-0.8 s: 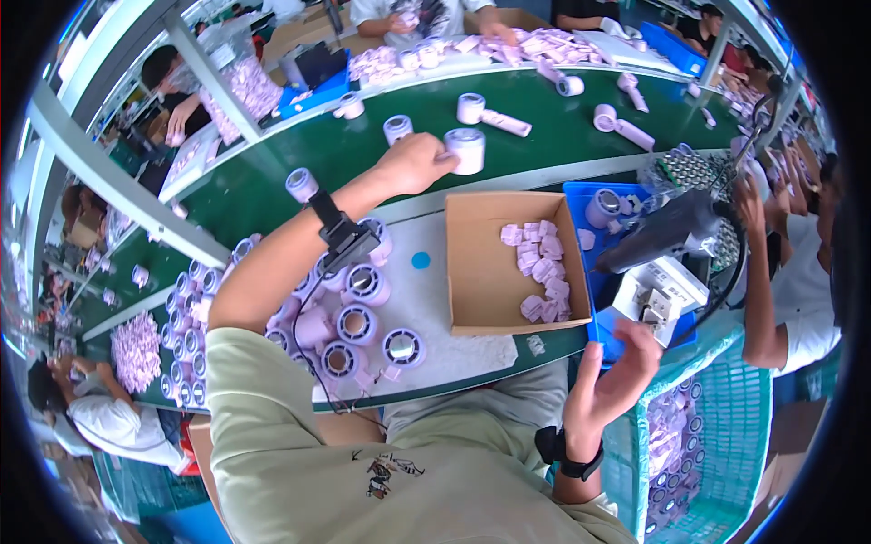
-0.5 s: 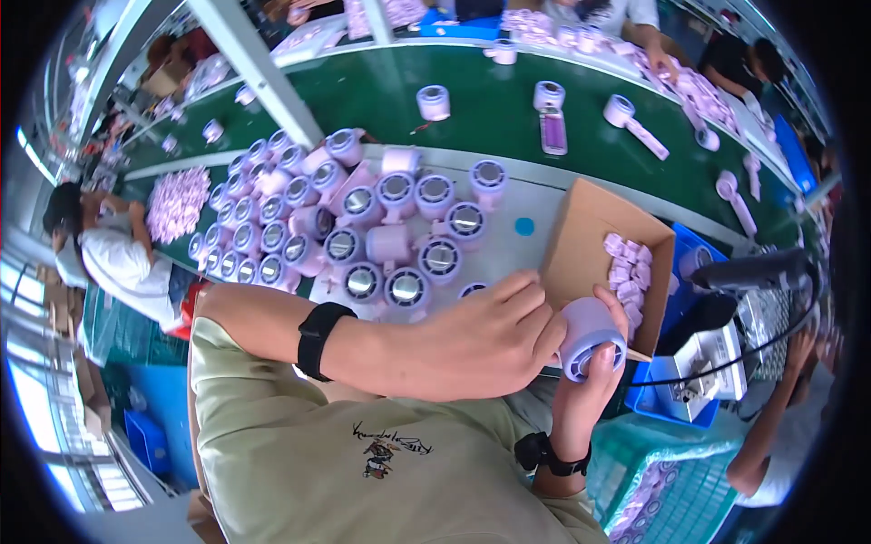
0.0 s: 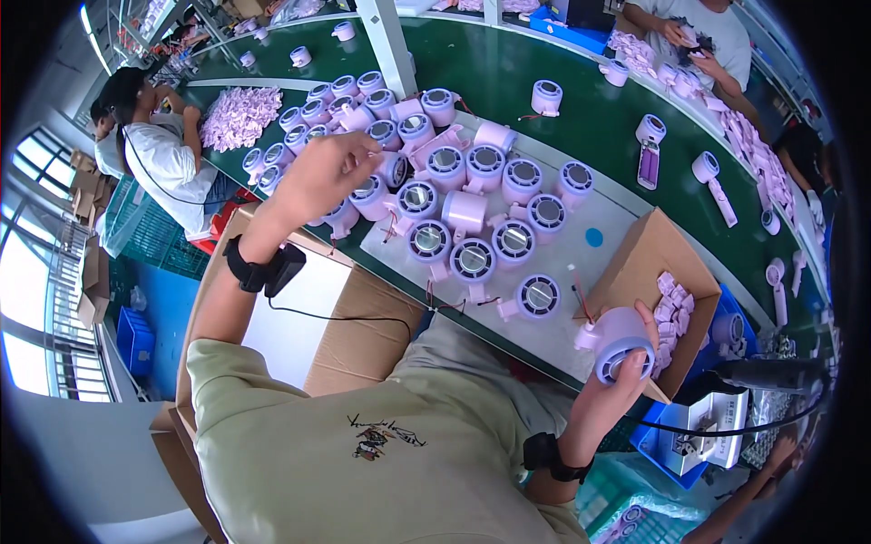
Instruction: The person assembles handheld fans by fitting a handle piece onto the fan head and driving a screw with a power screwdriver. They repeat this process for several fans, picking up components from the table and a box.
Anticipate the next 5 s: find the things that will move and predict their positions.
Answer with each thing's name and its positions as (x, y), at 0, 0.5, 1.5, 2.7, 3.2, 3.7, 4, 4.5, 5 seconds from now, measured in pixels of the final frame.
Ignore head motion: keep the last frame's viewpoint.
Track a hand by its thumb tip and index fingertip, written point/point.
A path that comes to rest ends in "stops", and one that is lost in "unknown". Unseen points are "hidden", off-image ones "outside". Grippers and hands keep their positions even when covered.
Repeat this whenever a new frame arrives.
lilac round fan head: (622, 345) (618, 364) (583, 358) (574, 366) (567, 278) (595, 286) (595, 293) (562, 319) (564, 272)
pink fan handle piece: hidden hidden (464, 416) (515, 384) (512, 350) (546, 362) (546, 374) (557, 391) (536, 374)
small pink hinge cover: hidden hidden hidden hidden (637, 356) (585, 347) (564, 339) (570, 374) (554, 336)
black power screwdriver: (762, 371) (762, 371) (762, 371) (762, 371) (762, 371) (762, 371) (762, 371) (762, 371) (785, 369)
left hand: (381, 172)/(383, 161) (438, 140)/(425, 137) (497, 381)/(500, 413) (542, 398)/(555, 398) (504, 294)/(577, 324) (558, 350)/(597, 332) (557, 356)/(589, 336) (573, 366)/(605, 340) (544, 319)/(570, 339)
right hand: (633, 349)/(637, 308) (632, 366)/(641, 330) (591, 359)/(602, 324) (606, 355)/(616, 327) (644, 361)/(649, 349) (590, 367)/(609, 343) (568, 363)/(586, 342) (541, 385)/(542, 365) (752, 339)/(777, 364)

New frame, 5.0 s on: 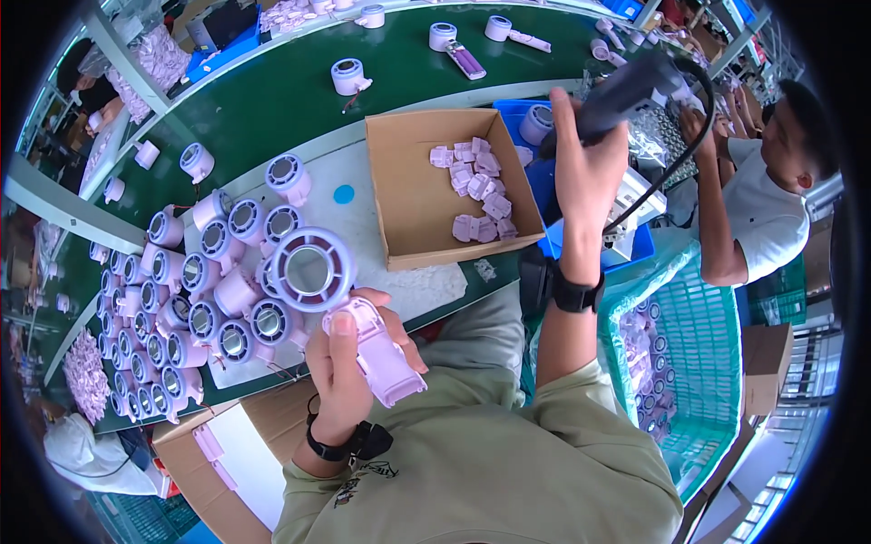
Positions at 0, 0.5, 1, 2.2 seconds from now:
lilac round fan head: (310, 268) (413, 249) (462, 243) (459, 234)
pink fan handle piece: (381, 359) (408, 351) (458, 343) (469, 335)
small pink hinge cover: (359, 318) (416, 305) (465, 296) (470, 288)
black power screwdriver: (619, 98) (727, 242) (705, 297) (613, 319)
left hand: (332, 320)/(380, 302) (392, 289)/(446, 301) (447, 280)/(487, 290) (453, 273)/(491, 282)
right hand: (555, 113)/(608, 103) (687, 201)/(710, 188) (689, 259)/(678, 262) (641, 320)/(669, 279)

